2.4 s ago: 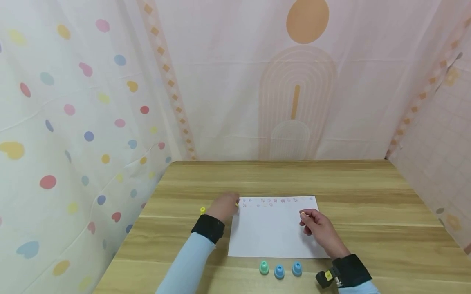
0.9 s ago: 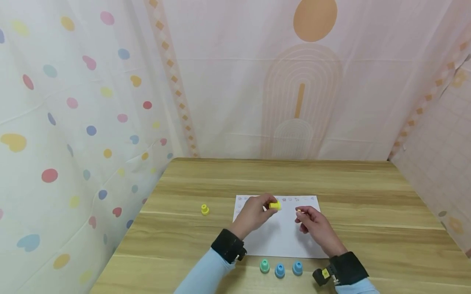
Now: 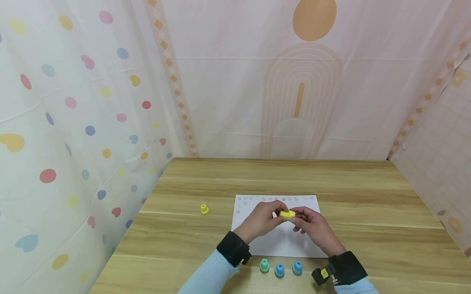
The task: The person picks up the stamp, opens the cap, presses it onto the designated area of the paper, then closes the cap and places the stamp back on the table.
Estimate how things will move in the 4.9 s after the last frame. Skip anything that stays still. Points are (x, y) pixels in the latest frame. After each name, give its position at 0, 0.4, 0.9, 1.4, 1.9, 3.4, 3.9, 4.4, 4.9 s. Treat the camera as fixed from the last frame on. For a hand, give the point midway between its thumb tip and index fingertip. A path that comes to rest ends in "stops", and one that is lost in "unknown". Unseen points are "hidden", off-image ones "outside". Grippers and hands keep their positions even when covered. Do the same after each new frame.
yellow stamp: (285, 214) (287, 215) (286, 216) (284, 214) (278, 211) (258, 224) (257, 234) (255, 253) (256, 261)
small stamp cap: (294, 214) (293, 214) (292, 215) (290, 215) (283, 212) hidden hidden hidden hidden
left hand: (276, 215) (278, 217) (277, 219) (274, 216) (268, 212) (249, 226) (248, 238) (245, 255) (246, 262)
right hand: (279, 212) (279, 213) (278, 215) (277, 210) (282, 211) (286, 225) stops

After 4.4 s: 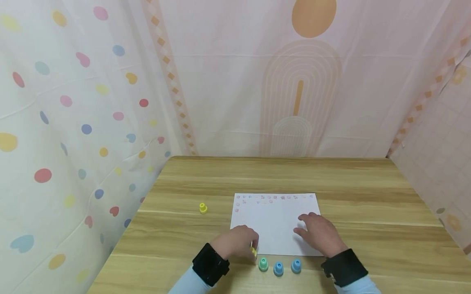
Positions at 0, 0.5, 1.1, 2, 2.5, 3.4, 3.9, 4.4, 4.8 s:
yellow stamp: (254, 252) (255, 260) stops
yellow stamp: (203, 208) (203, 208) (203, 208) hidden hidden (213, 201) (229, 200) (248, 201) (261, 203)
left hand: (244, 254) (245, 261) (227, 222) (195, 204) (194, 205) (203, 202) (220, 201) (238, 201) (251, 203)

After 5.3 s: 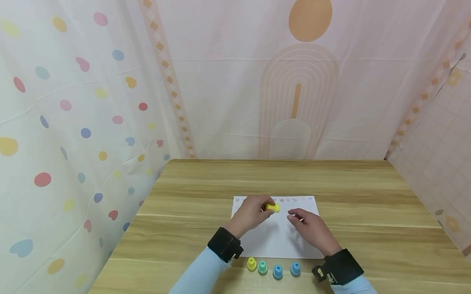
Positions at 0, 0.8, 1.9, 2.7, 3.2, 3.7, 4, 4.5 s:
yellow stamp: (273, 207) (284, 213) (260, 193) (245, 199) (244, 204) (244, 208) (245, 208) hidden
left hand: (263, 208) (275, 214) (251, 193) (237, 201) (234, 205) stops

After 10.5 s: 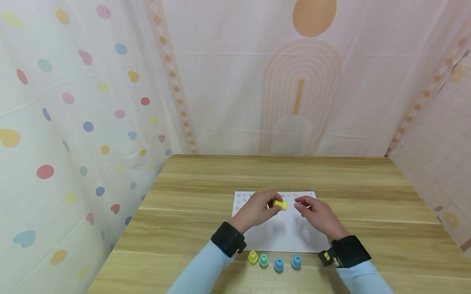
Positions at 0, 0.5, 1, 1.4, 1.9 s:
yellow stamp: (280, 204) (290, 214) (309, 236) (318, 253) hidden
left hand: (271, 206) (281, 216) (299, 239) (304, 255) (303, 260)
right hand: (283, 202) (294, 212) (302, 216) stops

